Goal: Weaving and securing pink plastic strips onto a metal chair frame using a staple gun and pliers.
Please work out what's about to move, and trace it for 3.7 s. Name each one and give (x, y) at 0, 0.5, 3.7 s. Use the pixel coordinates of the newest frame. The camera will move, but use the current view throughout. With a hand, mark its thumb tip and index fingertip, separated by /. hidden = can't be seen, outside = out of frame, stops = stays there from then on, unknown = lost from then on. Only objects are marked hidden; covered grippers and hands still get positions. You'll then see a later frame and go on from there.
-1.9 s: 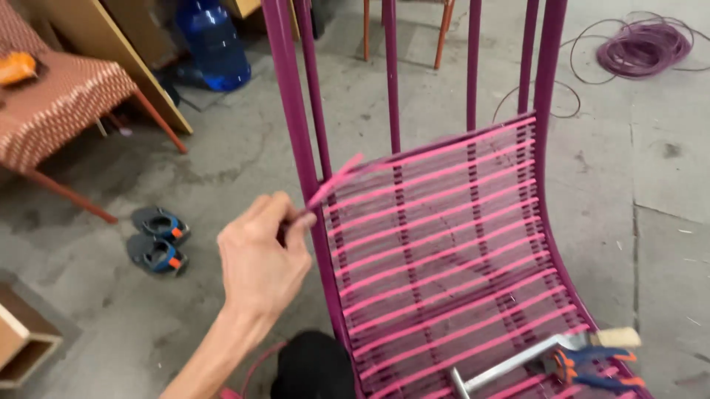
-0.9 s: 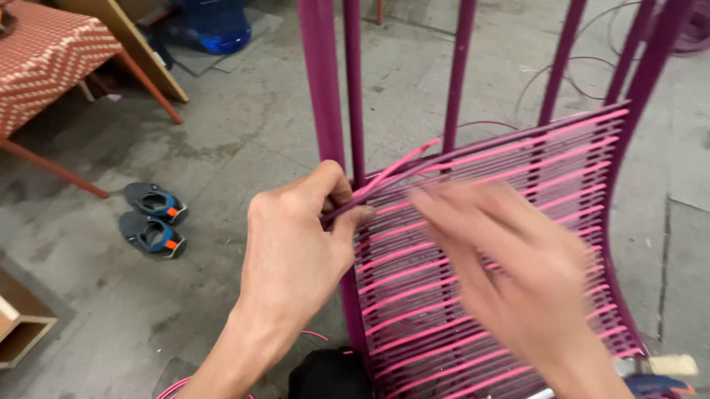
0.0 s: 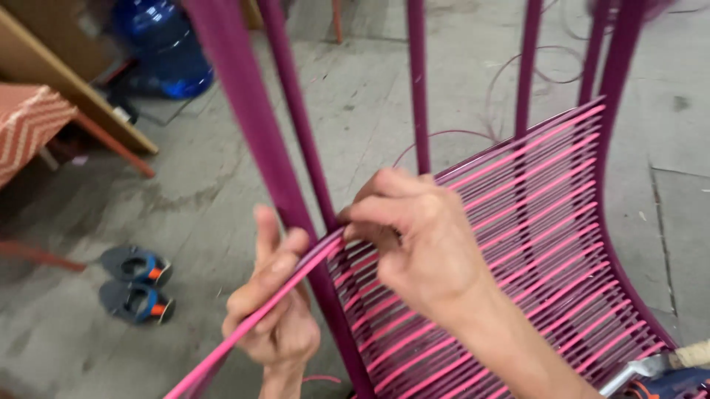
pink and purple plastic strips: (305, 266) (298, 279) (287, 275)
left hand: (280, 286)/(280, 273) (303, 263)/(304, 281) (285, 250)/(303, 250)
right hand: (357, 221)/(343, 215) (379, 230)/(356, 223) unknown

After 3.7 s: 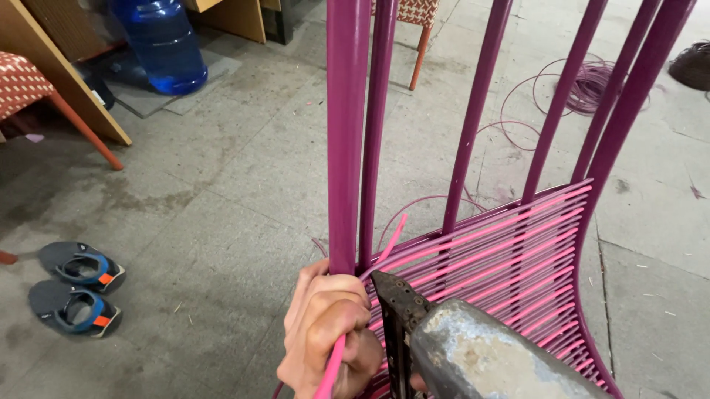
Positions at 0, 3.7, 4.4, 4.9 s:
pink and purple plastic strips: (344, 332) outside (294, 331) (307, 327)
left hand: (346, 304)/(360, 304) outside (324, 326)/(326, 316) (338, 321)/(326, 326)

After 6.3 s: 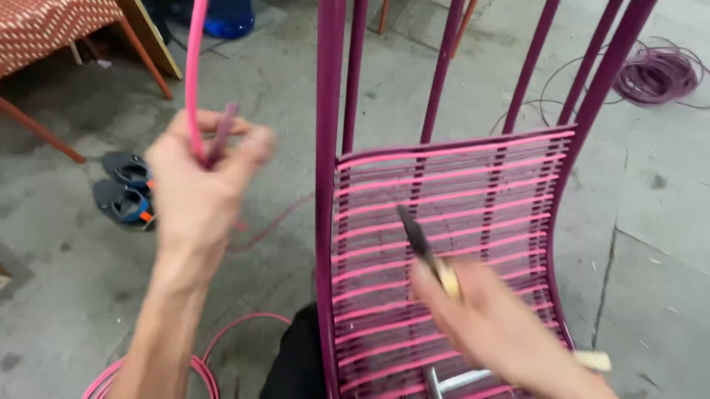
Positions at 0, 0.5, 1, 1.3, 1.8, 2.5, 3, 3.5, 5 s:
pink and purple plastic strips: (203, 144) (314, 179) (319, 238) (361, 281) (392, 326) (561, 293) (547, 266) (506, 271) hidden
cream-handled cutting pliers: (437, 268) outside (460, 397) outside outside outside hidden hidden hidden
left hand: (269, 134)/(254, 136) (304, 170)/(289, 174) (350, 231)/(369, 236) (396, 284)/(413, 313) (436, 340)/(446, 375) (497, 296)/(486, 305) (554, 255)/(550, 278) (543, 247)/(546, 262) outside
right hand: (404, 264)/(422, 302) outside/(435, 356) outside/(468, 367) outside/(473, 376) outside (636, 274)/(628, 235) (581, 249)/(571, 227) (553, 240)/(540, 227) (506, 247)/(529, 198)

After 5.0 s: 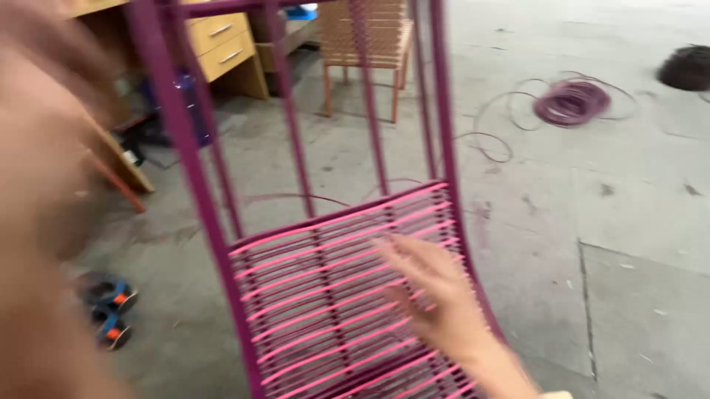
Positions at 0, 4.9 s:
left hand: (160, 135)/(178, 153) (399, 206)/(401, 195)

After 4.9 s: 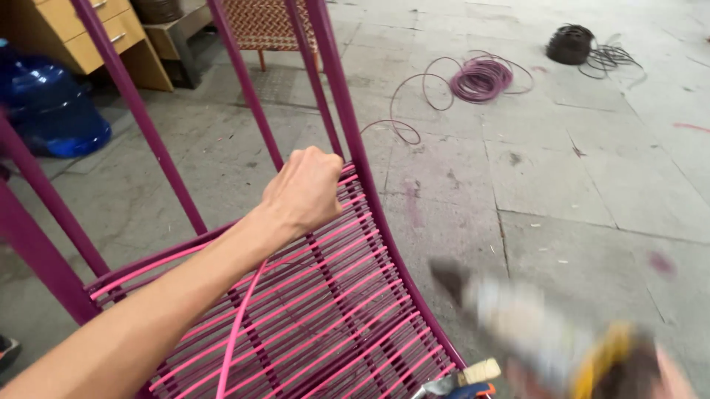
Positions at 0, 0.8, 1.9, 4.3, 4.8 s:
pink and purple plastic strips: (264, 266) (268, 250) (274, 251) (268, 250) (255, 229)
left hand: (324, 193)/(325, 180) (334, 182)/(321, 169) (324, 183)/(322, 169) (291, 213)/(291, 207) (268, 227)/(279, 202)

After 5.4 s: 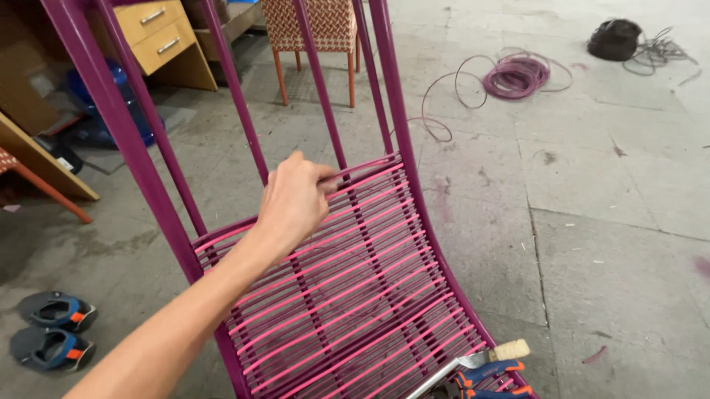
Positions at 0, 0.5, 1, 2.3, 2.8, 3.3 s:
pink and purple plastic strips: (324, 183) (293, 200) (289, 189) (284, 197) (281, 202) (275, 206)
left hand: (327, 188)/(332, 174) (317, 192)/(324, 186) (314, 179)/(324, 163) (326, 179)/(323, 180) (318, 184)/(313, 186) (312, 191)/(310, 189)
right hand: (463, 386)/(447, 361) (359, 176)/(351, 166) (351, 159)/(346, 151) unknown

